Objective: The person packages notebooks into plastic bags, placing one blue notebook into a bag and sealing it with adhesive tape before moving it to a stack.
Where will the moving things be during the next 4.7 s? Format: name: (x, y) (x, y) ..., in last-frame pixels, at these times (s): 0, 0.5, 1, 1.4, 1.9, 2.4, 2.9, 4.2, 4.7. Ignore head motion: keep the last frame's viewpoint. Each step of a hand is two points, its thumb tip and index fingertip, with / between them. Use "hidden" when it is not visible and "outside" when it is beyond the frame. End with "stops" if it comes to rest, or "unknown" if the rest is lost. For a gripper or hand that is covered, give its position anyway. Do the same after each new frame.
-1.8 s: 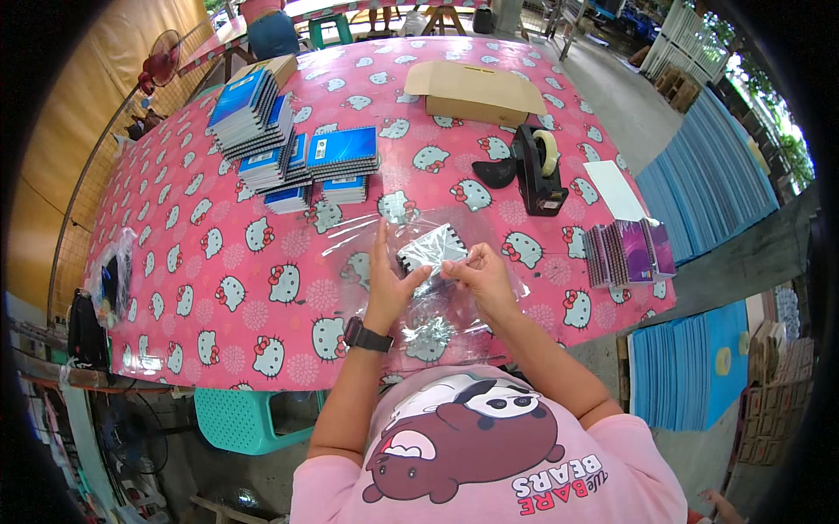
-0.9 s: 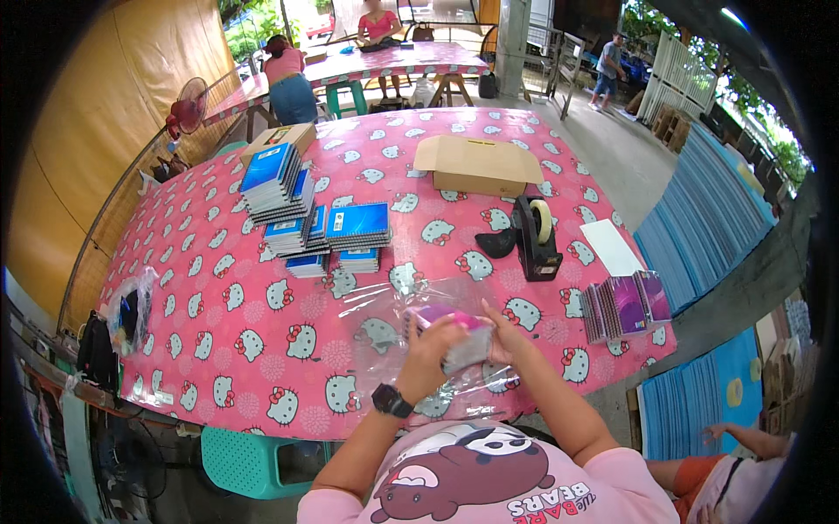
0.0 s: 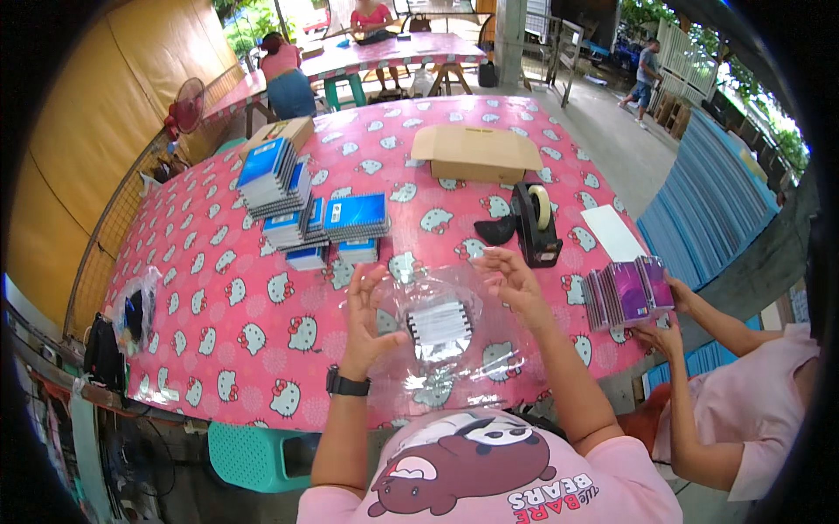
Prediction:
left hand: (411, 323)/(377, 274) (439, 342)/(420, 293) (390, 341)/(395, 324) (411, 356)/(425, 320) (425, 364)/(447, 324) (427, 362)/(449, 323) (427, 364)/(450, 324) (439, 344)/(442, 319) (441, 342)/(408, 283)
right hand: (481, 296)/(480, 256) (467, 327)/(464, 286) (456, 323)/(449, 291) (452, 328)/(445, 280) (450, 324)/(445, 272) (556, 225)/(569, 219) (540, 266)/(545, 265) (461, 314)/(465, 287) (444, 305)/(444, 273)

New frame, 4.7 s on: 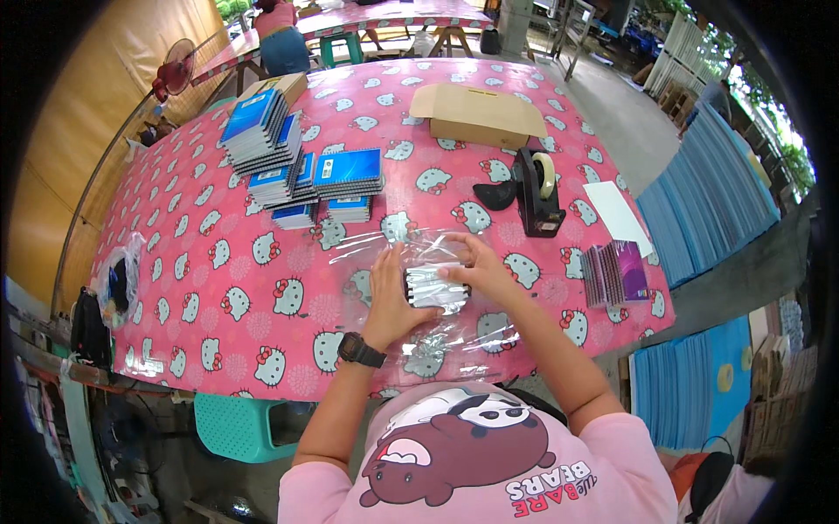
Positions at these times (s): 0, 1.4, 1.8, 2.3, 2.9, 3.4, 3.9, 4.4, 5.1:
purple notebook bundle in clear plastic: (435, 287) (430, 286) (432, 291) (439, 294) (438, 293) (437, 293) (440, 293) (505, 291) (605, 291)
left hand: (436, 309)/(405, 245) (427, 275)/(390, 228) (430, 307)/(404, 270) (453, 336)/(445, 288) (452, 334)/(445, 287) (450, 337)/(449, 286) (445, 332)/(456, 278) (503, 294)/(471, 234) (442, 337)/(428, 299)
right hand: (442, 270)/(443, 236) (431, 291)/(438, 255) (425, 276)/(435, 270) (563, 200)/(573, 194) (512, 239)/(512, 233) (433, 279)/(424, 249) (436, 282)/(432, 272) (525, 302)/(532, 266) (441, 189)/(440, 190)

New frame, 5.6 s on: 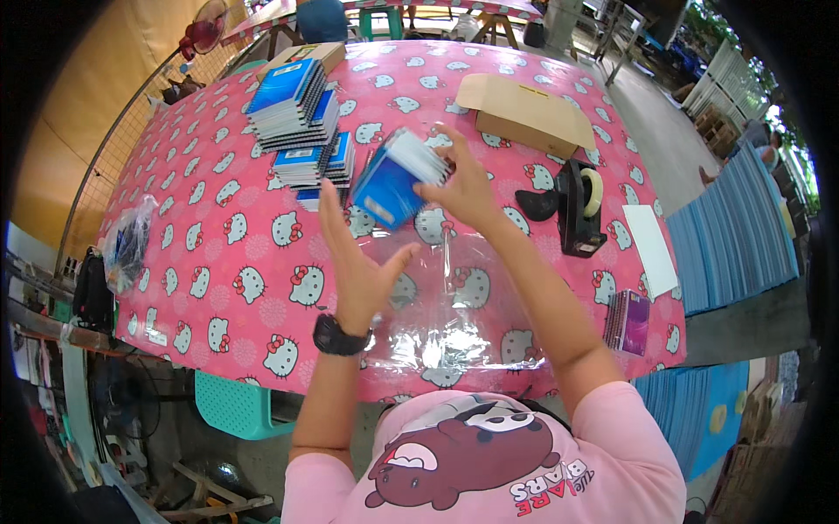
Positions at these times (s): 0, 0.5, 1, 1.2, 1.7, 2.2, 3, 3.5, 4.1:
stack of blue spiral notebooks: (399, 178) (447, 304) (456, 289) (452, 285) (456, 287) (449, 281) (448, 290) stops
clear plastic bag: hidden hidden (476, 302) (474, 301) (470, 305) (458, 305) (451, 307) stops
left hand: (413, 242)/(332, 185) (455, 332)/(426, 286) (460, 284)/(438, 273) (450, 283)/(436, 277) (430, 277)/(419, 282) (451, 279)/(420, 267) (420, 288)/(418, 272) (446, 290)/(422, 271) (415, 283)/(429, 278)
right hand: (419, 190)/(439, 131) (452, 331)/(461, 277) (509, 262)/(510, 253) (506, 261)/(507, 259) (520, 267)/(538, 255) (452, 325)/(452, 301) (461, 292)/(480, 270) (462, 317)/(487, 283) (472, 281)/(477, 260)

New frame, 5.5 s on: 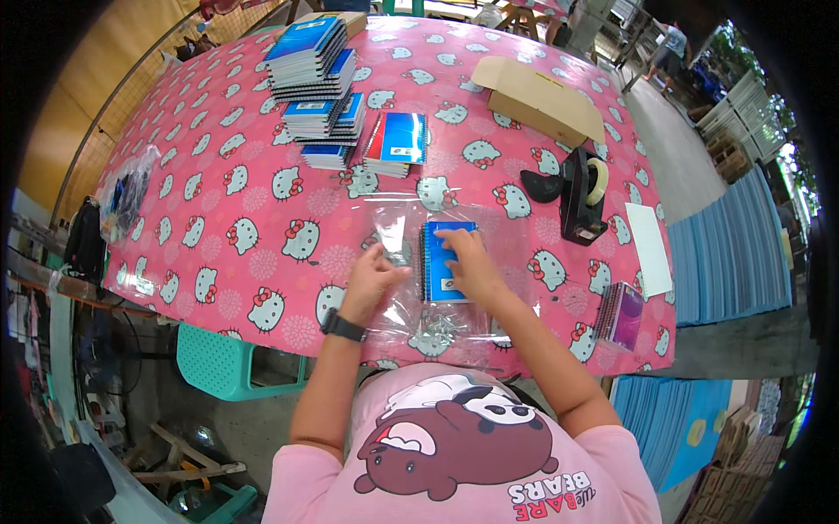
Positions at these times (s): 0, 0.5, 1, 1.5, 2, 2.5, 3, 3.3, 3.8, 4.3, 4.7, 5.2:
stack of blue spiral notebooks: (448, 262) (450, 262) (450, 262) (452, 263) (451, 262) (451, 260) (457, 263) (452, 264) (452, 261) (454, 235) (455, 258) (454, 257)
clear plastic bag: (433, 272) (428, 271) (447, 270) (449, 273) (449, 271) (449, 269) (455, 272) (450, 274) (450, 270) (451, 241) (453, 255) (452, 257)
left hand: (408, 273)/(395, 245) (368, 268)/(341, 245) (428, 275)/(428, 247) (439, 277)/(436, 235) (451, 279)/(455, 235) (452, 281)/(451, 233) (456, 281)/(458, 234) (451, 279)/(452, 232) (428, 241)/(408, 211) (456, 271)/(440, 210) (455, 287)/(447, 217) (389, 267)/(406, 246)
right hand: (446, 262)/(439, 232) (443, 250)/(444, 230) (451, 256)/(448, 231) (447, 301)/(458, 228) (438, 295)/(459, 216) (599, 210)/(617, 211) (578, 243)/(580, 238) (446, 235)/(458, 228) (483, 284)/(495, 261) (462, 264)/(475, 214) (492, 277)/(501, 233) (457, 270)/(467, 223)

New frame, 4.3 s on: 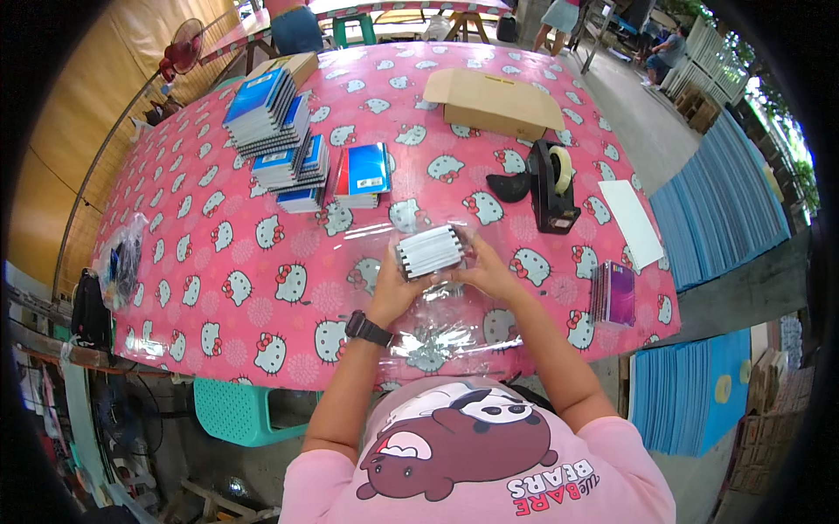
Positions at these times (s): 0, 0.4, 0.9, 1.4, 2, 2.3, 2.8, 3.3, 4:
stack of blue spiral notebooks: (430, 254) (432, 275) stops
clear plastic bag: (430, 259) (432, 273) stops
left hand: (439, 287)/(414, 233) (438, 302)/(417, 239) (374, 295)/(386, 273) (407, 317)/(434, 283) (406, 316)/(436, 282) (409, 315)/(437, 280) (413, 330)/(440, 286) (418, 310)/(422, 267) (432, 302)/(429, 252)
right hand: (445, 280)/(449, 230) (474, 286)/(476, 243) (438, 286)/(439, 241) (441, 285)/(447, 224) (567, 196)/(579, 192) (572, 230)/(578, 229) (421, 261)/(430, 243) (467, 289)/(468, 253) (443, 276)/(444, 230)

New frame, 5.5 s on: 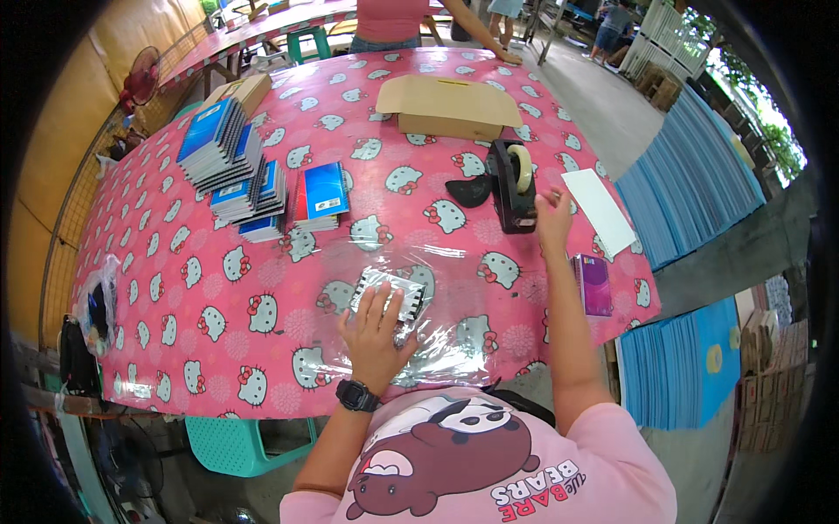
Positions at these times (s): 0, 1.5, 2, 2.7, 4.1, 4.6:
stack of blue spiral notebooks: (388, 297) (400, 293) (397, 296) (411, 283) (408, 290) (410, 290)
clear plastic bag: (388, 297) (400, 293) (397, 296) (411, 283) (408, 290) (410, 290)
left hand: (413, 335)/(404, 292) (420, 323)/(414, 272) (403, 319)/(412, 259) (410, 312)/(388, 258) (366, 316)/(366, 300) (380, 327)/(395, 291)
right hand: (531, 195)/(541, 186) (391, 280)/(381, 246) (412, 269)/(414, 257) (425, 305)/(421, 259) (429, 291)/(423, 250) (428, 297)/(417, 249)

